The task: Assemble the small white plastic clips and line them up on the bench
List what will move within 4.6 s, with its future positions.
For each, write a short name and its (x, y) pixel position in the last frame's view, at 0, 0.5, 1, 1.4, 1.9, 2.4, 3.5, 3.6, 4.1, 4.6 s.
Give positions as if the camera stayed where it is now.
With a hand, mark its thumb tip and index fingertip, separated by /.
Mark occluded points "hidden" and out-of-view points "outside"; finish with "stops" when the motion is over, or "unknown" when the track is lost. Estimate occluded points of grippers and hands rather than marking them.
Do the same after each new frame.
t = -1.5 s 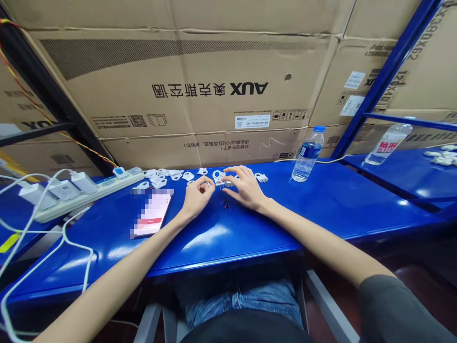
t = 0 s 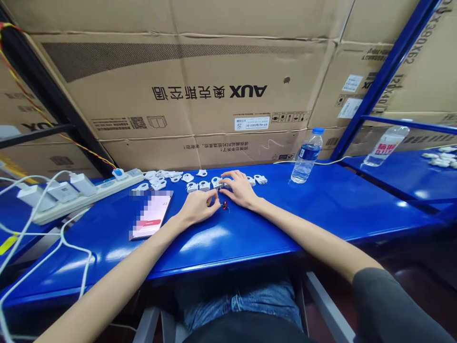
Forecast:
white plastic clip: (204, 186) (204, 186) (204, 186) (203, 183) (227, 183) (220, 186) (219, 187) (219, 187) (221, 188) (226, 183)
left hand: (217, 200)/(215, 204) (216, 200)/(214, 206) (215, 204)/(213, 209) (215, 203)/(213, 209) (215, 197)/(215, 197) (219, 194)/(216, 194) (214, 191)/(213, 194) (214, 192)/(213, 194) (216, 192)/(214, 194) (218, 196)/(218, 197)
right hand: (220, 190)/(219, 183) (219, 190)/(219, 183) (209, 190)/(208, 183) (206, 191)/(205, 185) (233, 193)/(230, 186) (228, 196)/(225, 189) (226, 198)/(223, 191) (226, 198)/(223, 191) (226, 198)/(224, 192) (229, 194)/(229, 188)

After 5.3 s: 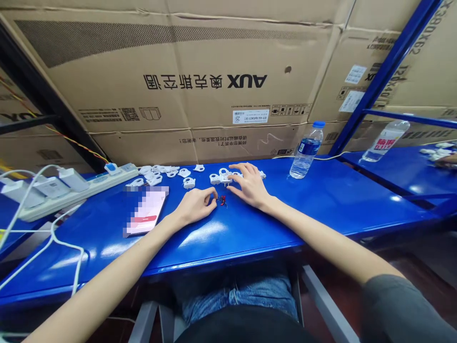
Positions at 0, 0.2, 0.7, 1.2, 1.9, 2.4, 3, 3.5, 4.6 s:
white plastic clip: (224, 175) (220, 175) (203, 177) stops
white plastic clip: (189, 182) (189, 182) (189, 182) (189, 182) (187, 183) (200, 179) (222, 189) stops
left hand: (213, 202)/(216, 201) (211, 199)/(213, 198) (210, 197)/(211, 197) (211, 197)/(211, 196) (209, 200)/(210, 199) (210, 197)/(212, 197) (213, 193)/(214, 189) (214, 195)/(214, 195) (215, 193)/(216, 194)
right hand: (228, 186)/(227, 179) (225, 185)/(224, 178) (205, 182)/(205, 177) (206, 186)/(206, 180) (191, 187)/(192, 182) (202, 177)/(202, 174) (229, 196)/(227, 193) stops

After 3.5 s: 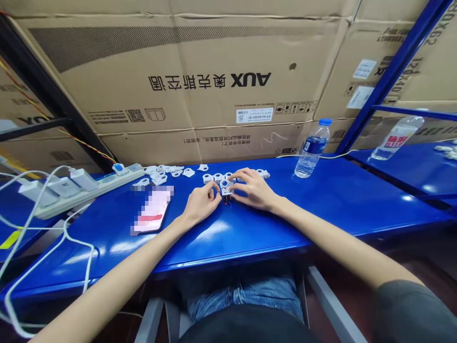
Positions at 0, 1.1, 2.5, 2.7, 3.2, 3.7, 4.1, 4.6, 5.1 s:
white plastic clip: (226, 188) (226, 187) (230, 179) (228, 178) (196, 179) stops
left hand: (218, 194)/(219, 194) (219, 192)/(220, 193) (220, 197)/(221, 198) (219, 197)/(220, 197) (227, 207)/(230, 210) (228, 206)/(230, 208) (224, 197)/(224, 198) (220, 201)/(212, 187) (225, 219)/(211, 201)
right hand: (230, 194)/(229, 192) (231, 193)/(229, 191) (234, 187)/(234, 185) (232, 183)/(231, 182) (198, 180)/(199, 179) (199, 182)/(199, 181) (224, 191)/(221, 182) (244, 198)/(243, 183) (242, 211)/(247, 195)

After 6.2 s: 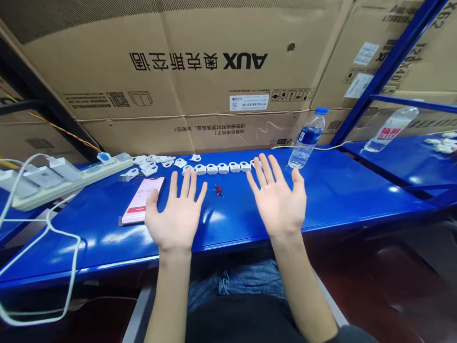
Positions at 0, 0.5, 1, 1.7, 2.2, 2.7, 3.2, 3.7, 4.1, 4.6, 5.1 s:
white plastic clip: (256, 164) (256, 164) (256, 164) (256, 164) (256, 164) (256, 164) (257, 162) (255, 161) (234, 158) (222, 170) (223, 170)
left hand: (158, 182)/(175, 165) (170, 201)/(182, 190) (193, 159)/(183, 144) (217, 212)/(213, 191) (217, 196)/(221, 192) (222, 194)/(225, 196) (222, 172)/(218, 173) (216, 169)/(219, 171) (219, 171)/(223, 170) (215, 167)/(216, 165) (221, 174)/(222, 173)
right hand: (297, 167)/(273, 150) (272, 186)/(252, 180) (283, 137)/(262, 129) (228, 214)/(231, 191) (264, 161)/(254, 148) (266, 164)/(256, 157) (261, 171)/(259, 165) (260, 168)/(260, 164) (243, 167)/(239, 163) (230, 178)/(228, 174) (230, 178)/(227, 175)

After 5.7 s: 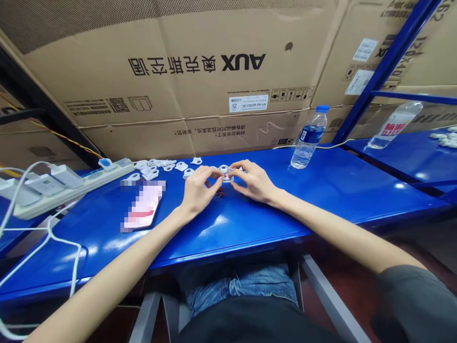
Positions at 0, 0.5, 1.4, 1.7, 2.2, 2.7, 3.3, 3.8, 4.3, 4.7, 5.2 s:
white plastic clip: (224, 172) (223, 173) (254, 159) (258, 165) (258, 166) hidden hidden hidden hidden hidden hidden
white plastic clip: (247, 168) (247, 168) (247, 168) (247, 168) (247, 168) (247, 167) (243, 168) (241, 182) (240, 182) (241, 182) (232, 176)
left hand: (223, 177)/(224, 178) (223, 176)/(222, 175) (224, 194)/(226, 193) (224, 193)/(225, 191) (228, 189)/(225, 187) (226, 180)/(220, 177) (231, 184)/(221, 178) (238, 195)/(232, 189) (224, 193)/(228, 193) (230, 194)/(230, 195) (227, 180)/(227, 181)
right hand: (231, 181)/(227, 177) (232, 182)/(228, 178) (258, 161)/(258, 159) (264, 167)/(262, 165) (265, 167)/(262, 166) (251, 172)/(249, 165) (246, 178)/(244, 171) (244, 190)/(242, 183) (245, 191)/(240, 183) (243, 190)/(243, 184) (238, 188)/(235, 181)

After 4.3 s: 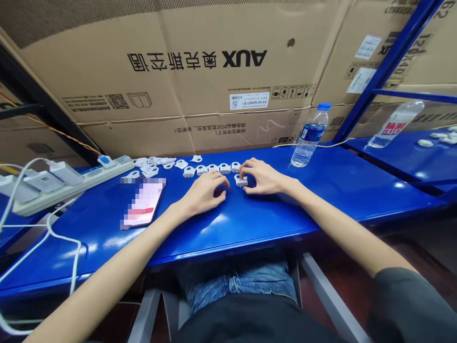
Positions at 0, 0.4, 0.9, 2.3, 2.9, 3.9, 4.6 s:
white plastic clip: (241, 180) (241, 180) (233, 174) (230, 173) (229, 174) (247, 166) hidden
left hand: (224, 191)/(229, 191) (231, 191)/(231, 193) (227, 178)/(227, 179) (227, 175)/(225, 170) (229, 175)/(225, 172) (224, 192)/(228, 192) (227, 191)/(227, 192)
right hand: (245, 189)/(241, 181) (243, 188)/(244, 182) (239, 186)/(236, 179) (235, 187)/(234, 179) (236, 184)/(231, 180) (251, 169)/(250, 167) (239, 174)/(236, 171)

